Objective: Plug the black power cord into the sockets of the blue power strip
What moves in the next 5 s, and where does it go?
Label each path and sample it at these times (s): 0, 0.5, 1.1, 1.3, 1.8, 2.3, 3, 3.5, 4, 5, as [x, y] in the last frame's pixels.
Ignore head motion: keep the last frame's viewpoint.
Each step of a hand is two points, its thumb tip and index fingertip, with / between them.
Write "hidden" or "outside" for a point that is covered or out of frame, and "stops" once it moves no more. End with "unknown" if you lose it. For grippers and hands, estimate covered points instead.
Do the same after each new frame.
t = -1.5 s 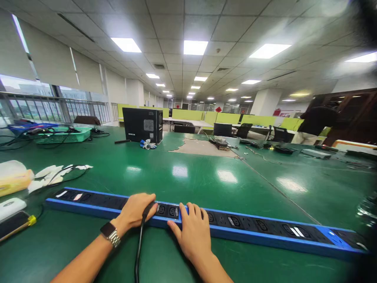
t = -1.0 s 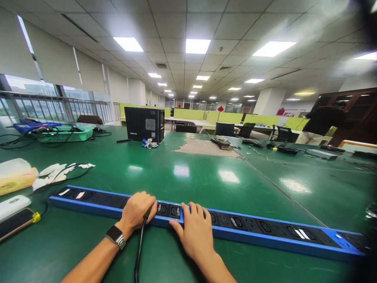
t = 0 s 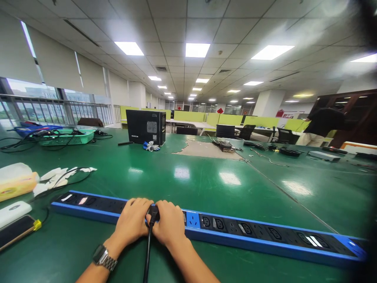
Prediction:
black power cord with plug: [150, 230] [151, 230] [150, 232] [150, 232] [152, 232] [151, 233] [169, 228] [283, 250] [257, 250] [252, 255]
left hand: [145, 217]/[155, 206] [147, 216]/[155, 206] [146, 216]/[155, 205] [147, 215]/[155, 205] [148, 217]/[156, 206] [147, 216]/[155, 207] [153, 227]/[155, 206] [155, 229]/[155, 203] [158, 227]/[159, 201] [204, 227]/[201, 221]
right hand: [152, 214]/[156, 210] [153, 212]/[155, 212] [153, 213]/[155, 212] [152, 214]/[156, 212] [153, 212]/[156, 211] [152, 214]/[155, 211] [160, 200]/[160, 201] [259, 213]/[254, 210] [233, 218]/[232, 216] [233, 230]/[231, 214]

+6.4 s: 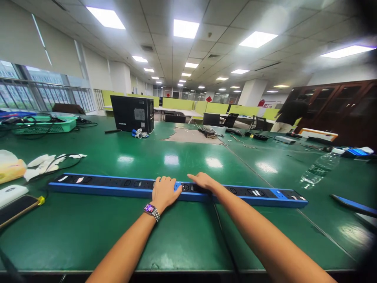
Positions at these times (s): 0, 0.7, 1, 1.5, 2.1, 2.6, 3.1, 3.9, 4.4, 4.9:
black power cord with plug: [215, 208] [213, 205] [211, 199] [212, 200] stops
right hand: [190, 180]/[193, 178] [188, 172]/[195, 183] [205, 173]/[200, 175] [200, 190]/[206, 184] [201, 185]/[204, 186] [202, 185]/[205, 185] [201, 185]/[205, 185] [218, 196]/[218, 181] unknown

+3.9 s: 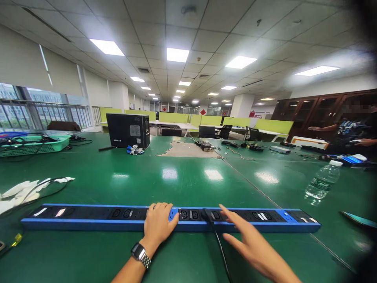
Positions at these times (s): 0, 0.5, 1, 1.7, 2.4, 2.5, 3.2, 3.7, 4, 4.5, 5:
black power cord with plug: [216, 233] [216, 233] [216, 233] [215, 232] [216, 234] [216, 235] [218, 235] [224, 235] [209, 239] [195, 239] [132, 236]
left hand: [176, 211]/[173, 206] [176, 211]/[173, 206] [176, 211]/[173, 207] [176, 211]/[173, 207] [176, 211]/[173, 207] [176, 211]/[173, 207] [171, 209]/[173, 207] [171, 209]/[173, 207] [196, 235]/[195, 209] [188, 222]/[191, 217] [138, 214]/[140, 204]

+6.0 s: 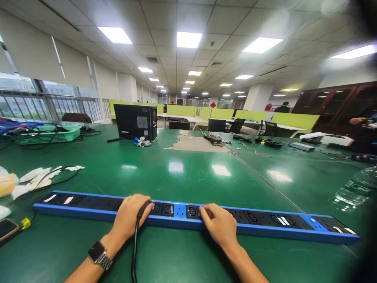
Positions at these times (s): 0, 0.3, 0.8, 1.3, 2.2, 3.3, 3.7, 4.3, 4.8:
black power cord with plug: [137, 229] [138, 229] [172, 232] [177, 233] [181, 236] [241, 233] [236, 236] [229, 236] [227, 235]
left hand: [152, 206]/[152, 200] [151, 207]/[152, 201] [183, 211]/[182, 200] [187, 212]/[186, 208] [177, 222]/[169, 200] [180, 227]/[170, 203] stops
right hand: [203, 208]/[203, 214] [202, 202]/[203, 210] [203, 200]/[203, 206] [203, 200]/[203, 207] [164, 191]/[172, 200] [214, 200]/[213, 201] [211, 209]/[212, 206] [220, 203]/[210, 197] [197, 200]/[203, 211]

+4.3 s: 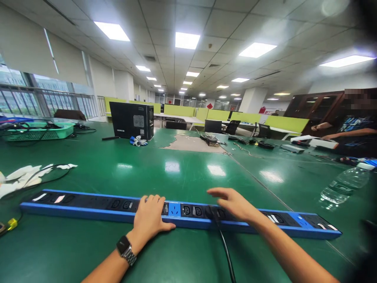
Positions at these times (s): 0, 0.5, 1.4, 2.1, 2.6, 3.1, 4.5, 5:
black power cord with plug: [221, 233] [220, 232] [220, 230] [219, 232] [221, 232] [222, 234] [129, 230] [130, 234]
left hand: [174, 226]/[165, 202] [173, 226]/[166, 202] [221, 227]/[207, 211] [214, 225]/[203, 206] [191, 230]/[186, 206] [191, 230]/[185, 206] [136, 205]/[142, 196] [137, 209]/[145, 201]
right hand: [214, 201]/[204, 195] [191, 198]/[197, 209] [217, 201]/[219, 211] [219, 203]/[217, 209] [201, 208]/[205, 210] [205, 208]/[206, 206] [195, 206]/[195, 208] [194, 208]/[193, 212]

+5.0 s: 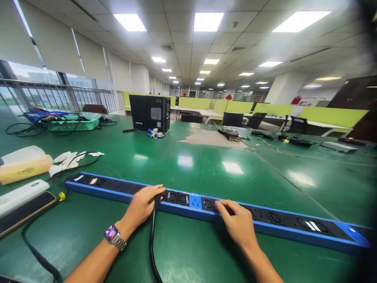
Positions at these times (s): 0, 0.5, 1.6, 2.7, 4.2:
black power cord with plug: [154, 219] [154, 218] [154, 215] [196, 224] [196, 225]
left hand: [159, 197]/[166, 190] [158, 199]/[164, 188] [162, 178]/[166, 185] [199, 205]/[203, 197] [185, 209]/[187, 192]
right hand: [217, 202]/[215, 207] [216, 202]/[214, 207] [216, 200]/[214, 205] [218, 197]/[214, 204] [190, 200]/[194, 200]

